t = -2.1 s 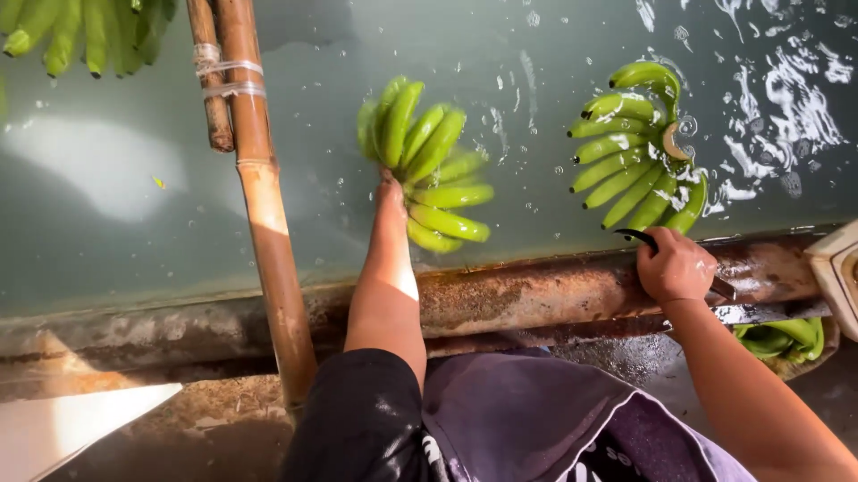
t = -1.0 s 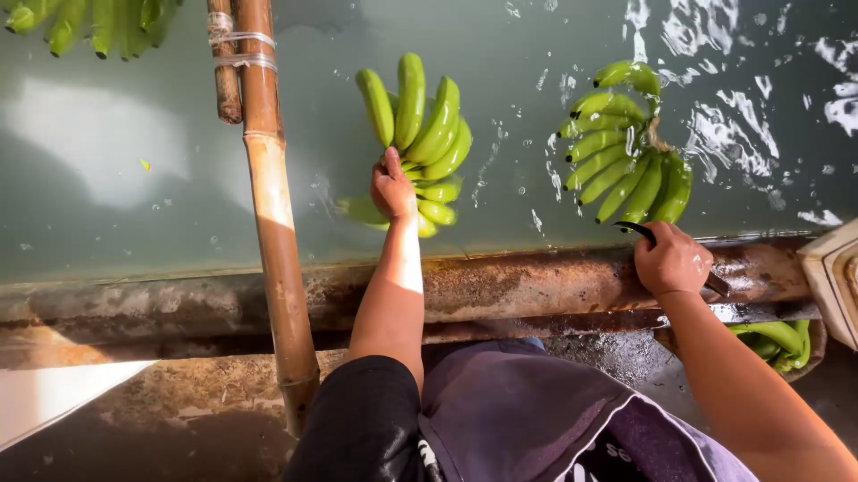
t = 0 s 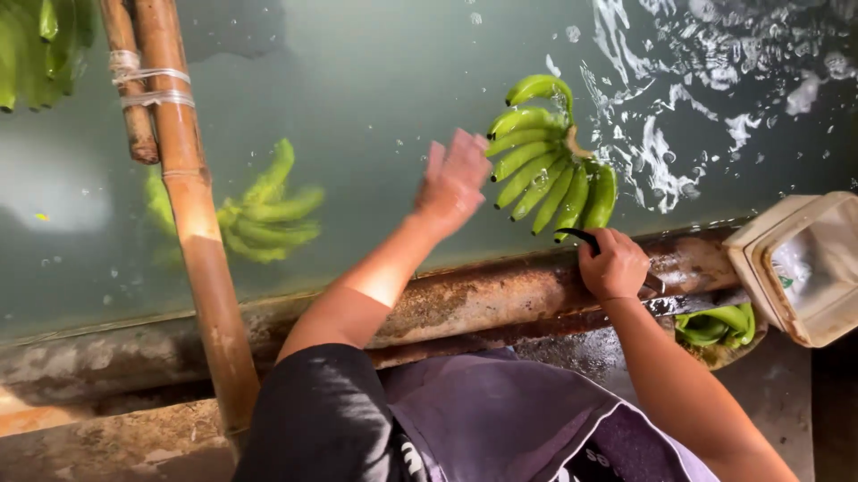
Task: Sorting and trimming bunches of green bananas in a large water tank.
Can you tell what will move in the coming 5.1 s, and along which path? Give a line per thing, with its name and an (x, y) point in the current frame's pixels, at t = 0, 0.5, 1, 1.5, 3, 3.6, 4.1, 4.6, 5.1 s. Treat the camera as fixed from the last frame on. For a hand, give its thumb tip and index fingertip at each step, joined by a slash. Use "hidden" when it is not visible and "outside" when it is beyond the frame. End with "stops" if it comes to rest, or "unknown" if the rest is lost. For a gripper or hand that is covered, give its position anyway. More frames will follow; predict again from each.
bunch of green bananas: (552, 158) (520, 157) (488, 151) (449, 164) outside stops
curved black knife: (591, 241) (584, 241) (583, 240) (589, 238) (588, 198) (512, 75) (519, 171) (585, 213) (661, 263)
left hand: (481, 195)/(485, 164) (496, 184)/(480, 168) (457, 155)/(464, 158) (395, 155)/(422, 148) (362, 276)/(346, 260) (348, 282)/(347, 290) (346, 277)/(347, 283) (345, 279)/(345, 282) (333, 263)/(331, 267)
right hand: (588, 240)/(591, 235) (581, 241)/(585, 234) (583, 241)/(584, 235) (590, 239)/(589, 233) (586, 205)/(590, 198) (521, 85)/(514, 75) (524, 172)/(512, 170) (689, 336)/(684, 332) (660, 272)/(652, 254)

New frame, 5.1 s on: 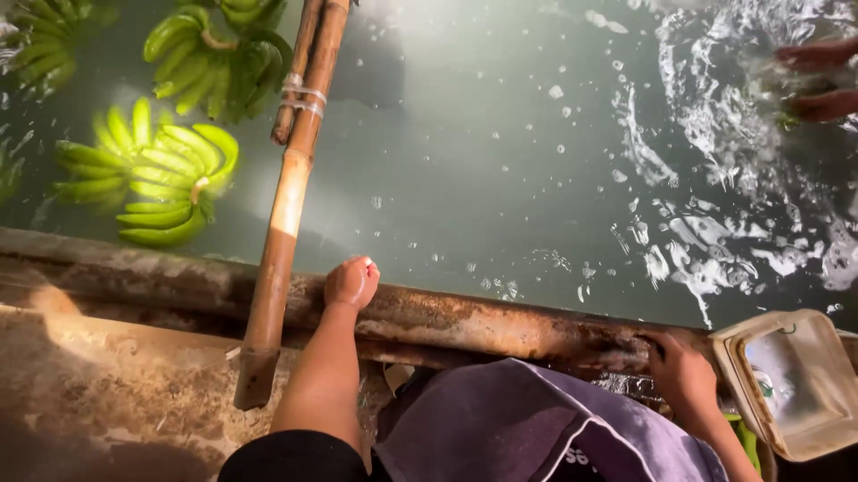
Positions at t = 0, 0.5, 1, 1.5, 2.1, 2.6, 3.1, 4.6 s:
curved black knife: (652, 345) (623, 298) (625, 302) (625, 295) stops
right hand: (649, 352)/(644, 337) (624, 302)/(624, 293) (627, 306)/(626, 299) (627, 299)/(625, 290) stops

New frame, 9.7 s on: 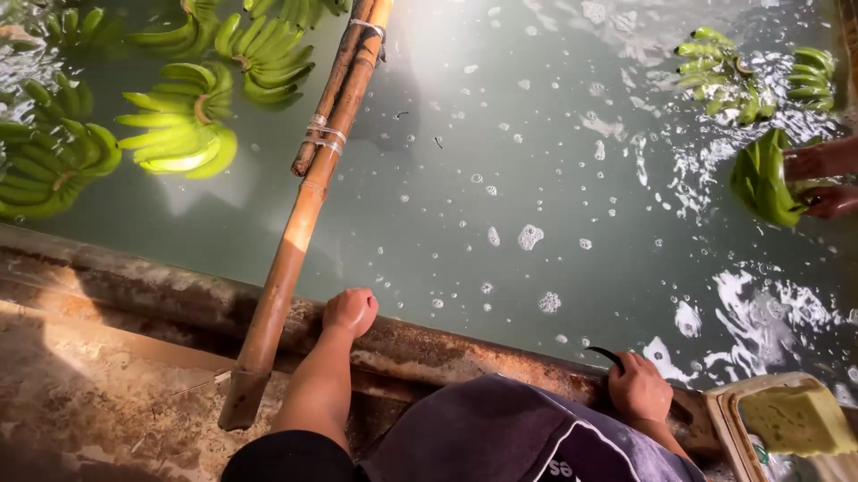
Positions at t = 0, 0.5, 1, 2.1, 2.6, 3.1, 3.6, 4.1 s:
bunch of green bananas: (768, 178) (768, 178) (768, 178) (768, 178) (768, 178) (768, 178) (768, 178) (568, 218)
curved black knife: (617, 359) (618, 361) (615, 360) (619, 361) (617, 375) (629, 375) (631, 378) (636, 380)
left hand: (371, 297)/(369, 303) (370, 298)/(370, 303) (371, 298)/(370, 303) (377, 301)/(373, 308) (378, 317)/(371, 323) (398, 308)/(397, 305) (521, 355)/(533, 332) (535, 289)/(522, 300)
right hand: (618, 364)/(618, 358) (620, 364)/(619, 359) (618, 364)/(617, 358) (621, 365)/(620, 358) (618, 379)/(617, 370) (628, 379)/(632, 374) (631, 380)/(634, 375) (636, 382)/(636, 380)

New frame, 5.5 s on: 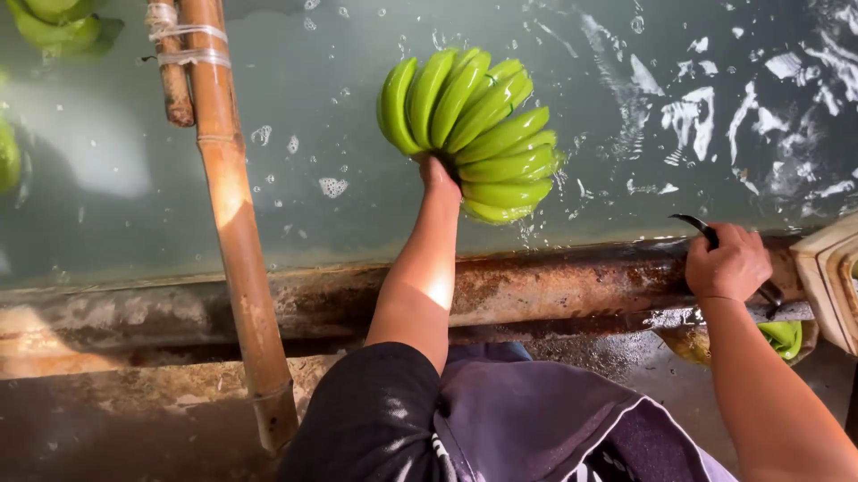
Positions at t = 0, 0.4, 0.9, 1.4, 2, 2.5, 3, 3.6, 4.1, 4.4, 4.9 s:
bunch of green bananas: (469, 134) (442, 143) (433, 130) (428, 198) (415, 209) (276, 220) (117, 315) hidden hidden hidden hidden
curved black knife: (709, 234) (708, 233) (703, 232) (704, 229) (699, 230) (701, 225) (706, 214) (708, 205) (697, 193) (695, 191) (696, 186)
left hand: (412, 143)/(439, 136) (407, 128)/(440, 129) (470, 133)/(447, 133) (439, 161)/(443, 136) (366, 197)/(380, 178) (303, 201)/(276, 171) (320, 216)/(313, 189) (349, 259)/(322, 239) (327, 252)/(330, 256) (319, 242)/(321, 247) (316, 244)/(319, 248)
right hand: (708, 239)/(708, 234) (711, 244)/(708, 238) (706, 240)/(705, 236) (705, 234)/(705, 234) (697, 233)/(700, 232) (702, 227)/(703, 226) (706, 218)/(709, 216) (705, 209)/(709, 206) (696, 199)/(699, 195) stops

